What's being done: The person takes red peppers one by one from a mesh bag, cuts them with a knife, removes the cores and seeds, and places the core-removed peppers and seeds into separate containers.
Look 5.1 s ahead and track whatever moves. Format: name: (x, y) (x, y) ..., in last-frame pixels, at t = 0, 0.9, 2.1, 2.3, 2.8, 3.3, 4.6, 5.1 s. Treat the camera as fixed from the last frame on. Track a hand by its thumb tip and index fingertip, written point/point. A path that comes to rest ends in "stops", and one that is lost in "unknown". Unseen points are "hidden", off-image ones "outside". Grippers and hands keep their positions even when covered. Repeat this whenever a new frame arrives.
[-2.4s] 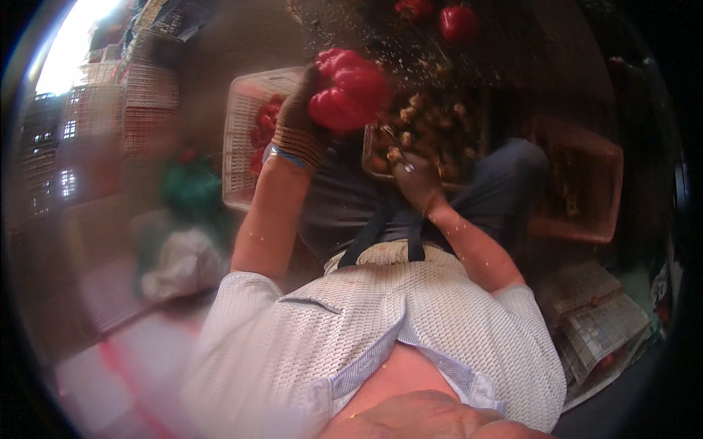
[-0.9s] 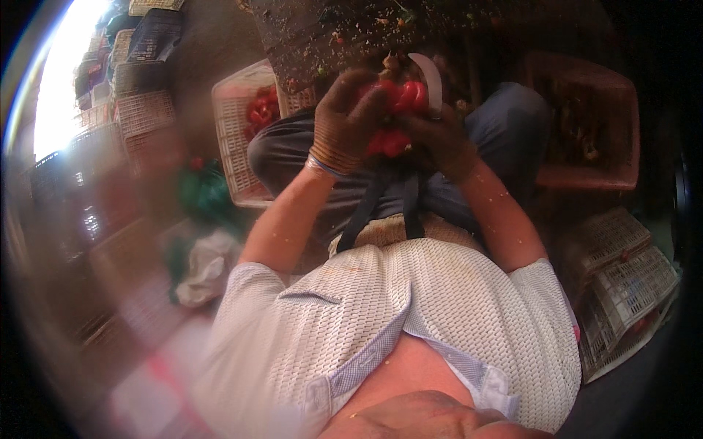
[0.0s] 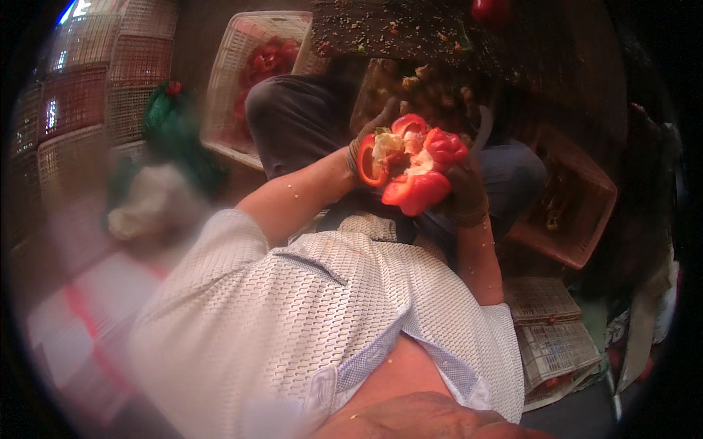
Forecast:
curved knife: (482, 130) (529, 124) (480, 152) (482, 153) (509, 120) (461, 93) (477, 110) (461, 129)
large lobed red pepper: (412, 162) (469, 140) (441, 166) (442, 164) (461, 136) (225, 99) hidden hidden
small red pepper: hidden (367, 12) (367, 12) (367, 12) (367, 12) (367, 12) (405, 54) (435, 137)
left hand: (396, 101)/(425, 120) outside (429, 203)/(443, 157) (439, 202)/(441, 167) (442, 173)/(451, 138) (221, 117)/(218, 113) (394, 92)/(402, 80) (433, 161)/(435, 165)
right hand: (423, 184)/(428, 146) (505, 149)/(483, 128) (442, 173)/(446, 153) (443, 173)/(444, 152) (486, 140)/(466, 123) (421, 115)/(414, 101) (445, 116)/(450, 99) (425, 157)/(433, 121)

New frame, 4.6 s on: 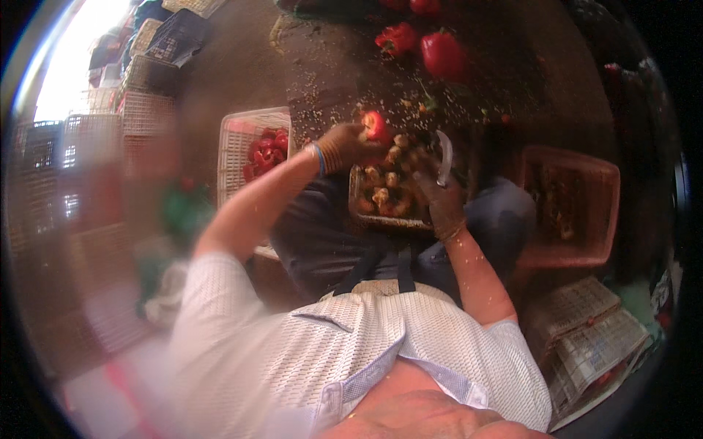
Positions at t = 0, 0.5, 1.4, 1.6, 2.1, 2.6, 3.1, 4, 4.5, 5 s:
curved knife: (445, 158) (432, 181) (444, 155) (417, 156) (435, 157) (437, 160) (452, 152) (383, 183) (419, 179) (424, 206)
small red pepper: (375, 128) (412, 195) (408, 183) (300, 185) hidden hidden hidden hidden hidden hidden
red pepper with long green stem: (444, 55) (444, 55) (444, 55) (444, 55) (444, 55) (452, 61) (418, 146) (325, 165) (334, 156) (390, 211)
left hand: (375, 163)/(380, 149) (416, 215)/(421, 216) (406, 218)/(400, 201) (326, 202)/(315, 191) (310, 121)/(296, 109) (466, 63)/(444, 43) (418, 170)/(408, 126) (359, 170)/(312, 125) (299, 132)/(338, 115) (397, 231)/(390, 187)
right hand: (418, 174)/(421, 156) (407, 215)/(410, 181) (433, 174)/(403, 165) (396, 197)/(392, 168) (413, 175)/(406, 173) (418, 170)/(413, 167) (430, 163)/(432, 147) (360, 185)/(365, 172) (391, 203)/(395, 183) (384, 235)/(403, 185)

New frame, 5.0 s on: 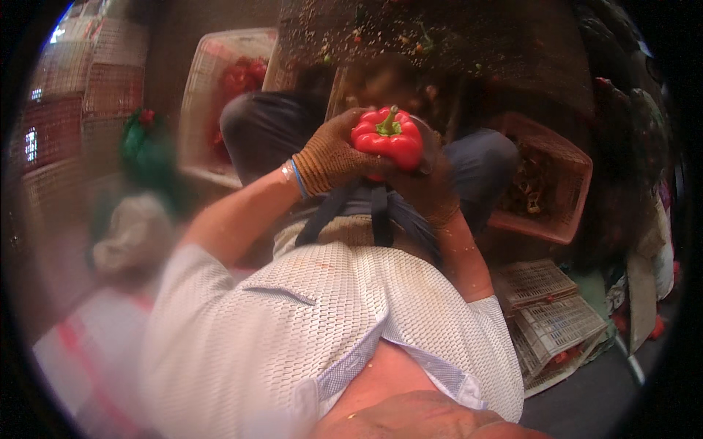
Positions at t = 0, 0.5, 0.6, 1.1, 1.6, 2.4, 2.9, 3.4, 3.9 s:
curved knife: (426, 143) (439, 163) (449, 161) (449, 141) (449, 126) (476, 128) (496, 129) (384, 98) (435, 105)
red pepper with long green stem: (388, 139) (376, 177) (376, 178) (387, 177) (401, 140) (389, 160) (450, 136) (214, 105) hidden
left hand: (390, 168)/(383, 120) (349, 212)/(368, 175) (336, 201)/(367, 180) (341, 168)/(358, 147) (266, 140)/(262, 109) (362, 209)/(383, 185) (410, 161)/(432, 125) (230, 134)/(215, 117) (395, 2)/outside
right hand: (373, 171)/(404, 116) (384, 210)/(393, 161) (393, 207)/(402, 158) (418, 196)/(389, 147) (398, 173)/(405, 138) (374, 185)/(380, 150) (467, 144)/(443, 140) (354, 141)/(347, 118) (408, 115)/(403, 112)

